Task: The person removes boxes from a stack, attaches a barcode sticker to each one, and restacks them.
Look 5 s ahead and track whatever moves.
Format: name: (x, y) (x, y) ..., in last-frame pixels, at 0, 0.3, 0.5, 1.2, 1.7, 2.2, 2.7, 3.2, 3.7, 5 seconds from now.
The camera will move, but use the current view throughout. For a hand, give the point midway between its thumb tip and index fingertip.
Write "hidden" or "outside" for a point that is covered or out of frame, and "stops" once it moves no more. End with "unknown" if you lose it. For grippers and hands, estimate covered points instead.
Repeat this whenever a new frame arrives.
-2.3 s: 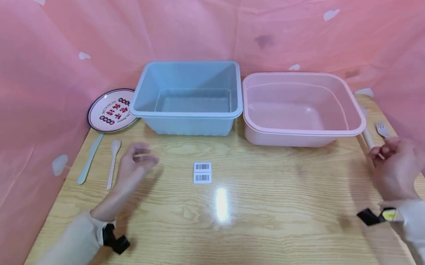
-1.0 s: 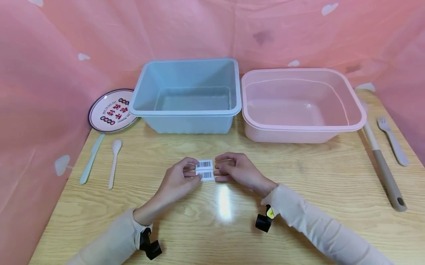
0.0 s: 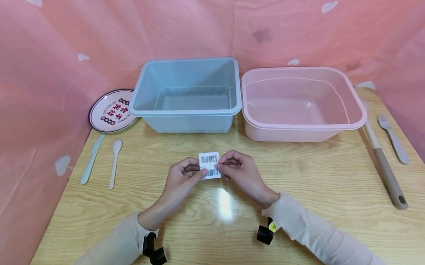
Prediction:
white barcode sticker: (209, 158) (211, 160) (215, 160) (212, 168) (212, 171) (214, 171) (218, 167) (221, 166) (226, 163) (228, 164)
white barcode sticker: (212, 172) (214, 174) (215, 175) (215, 182) (215, 184) (215, 182) (215, 183) (212, 184) (210, 184) (211, 188)
pale blue sticker backing sheet: (210, 166) (212, 168) (214, 167) (213, 174) (214, 178) (214, 176) (214, 175) (212, 176) (211, 177) (212, 181)
left hand: (212, 168) (215, 170) (217, 171) (221, 176) (221, 176) (219, 177) (217, 178) (214, 179) stops
right hand: (225, 165) (231, 164) (225, 170) (220, 175) (220, 173) (225, 169) (232, 165) (236, 163) (241, 159) (243, 160)

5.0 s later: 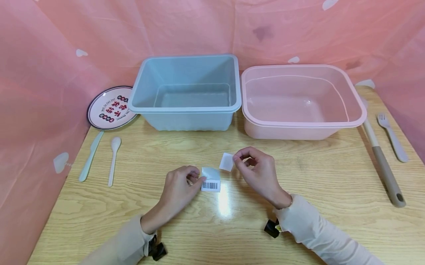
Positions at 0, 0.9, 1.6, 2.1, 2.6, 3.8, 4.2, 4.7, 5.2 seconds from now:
white barcode sticker: (227, 162) (220, 164) (220, 159) (223, 160) (217, 158) (188, 129) (186, 125) (184, 123) (185, 122)
left hand: (210, 177) (226, 165) (220, 162) (221, 163) (214, 161) (189, 131) (188, 127) (185, 124) (185, 122)
right hand: (242, 158) (228, 166) (237, 158) (238, 158) (233, 158) (203, 130) (200, 126) (198, 124) (198, 123)

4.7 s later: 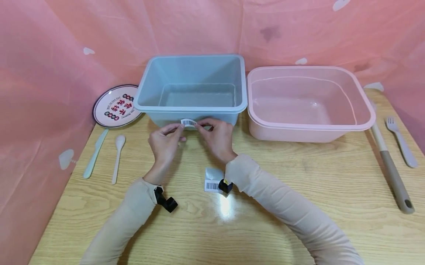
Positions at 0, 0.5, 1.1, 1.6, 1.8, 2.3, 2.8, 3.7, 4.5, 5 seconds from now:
left hand: (189, 124) (190, 122) (189, 121) (186, 122) (190, 124) (195, 126) (195, 127) (200, 147) (216, 184) (220, 182)
right hand: (203, 124) (203, 123) (204, 122) (207, 125) (205, 128) (200, 128) (204, 130) (231, 150) (230, 182) (232, 180)

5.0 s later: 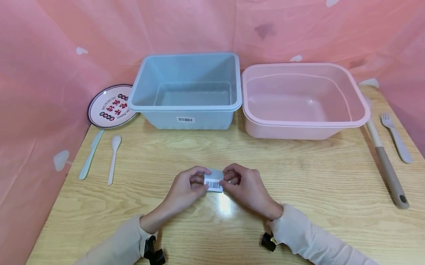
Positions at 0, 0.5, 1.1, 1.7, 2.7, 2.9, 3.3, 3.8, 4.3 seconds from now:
pale blue sticker backing sheet: (214, 179) (217, 178) (217, 177) (218, 176) (217, 172) (216, 172) (215, 171) (211, 170) (209, 169)
left hand: (216, 181) (223, 178) (223, 176) (224, 175) (221, 171) (221, 171) (218, 169) (213, 166) (209, 165)
right hand: (229, 178) (224, 178) (223, 178) (224, 178) (227, 181) (227, 182) (227, 185) (227, 189) (231, 191)

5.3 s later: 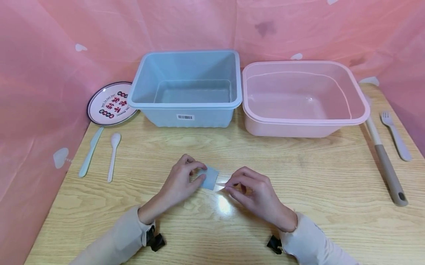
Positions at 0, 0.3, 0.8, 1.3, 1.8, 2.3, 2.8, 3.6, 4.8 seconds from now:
white barcode sticker: (222, 185) (222, 183) (226, 187) (231, 164) (238, 160) (266, 155) (285, 143) (294, 133) (293, 130)
left hand: (214, 174) (227, 184) (232, 188) (229, 165) (235, 158) (264, 154) (283, 139) (293, 135) (290, 133)
right hand: (233, 189) (236, 188) (238, 189) (256, 167) (257, 165) (283, 159) (303, 148) (309, 137) (311, 130)

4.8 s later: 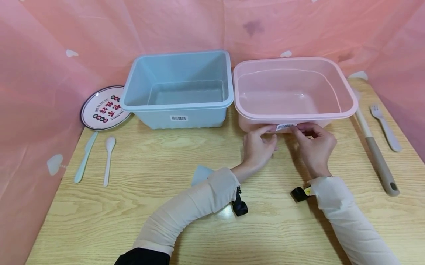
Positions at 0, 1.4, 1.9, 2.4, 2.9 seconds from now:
left hand: (283, 130) (289, 134) (290, 134) (288, 150) (252, 144)
right hand: (303, 126) (295, 131) (293, 132) (293, 139) (295, 142)

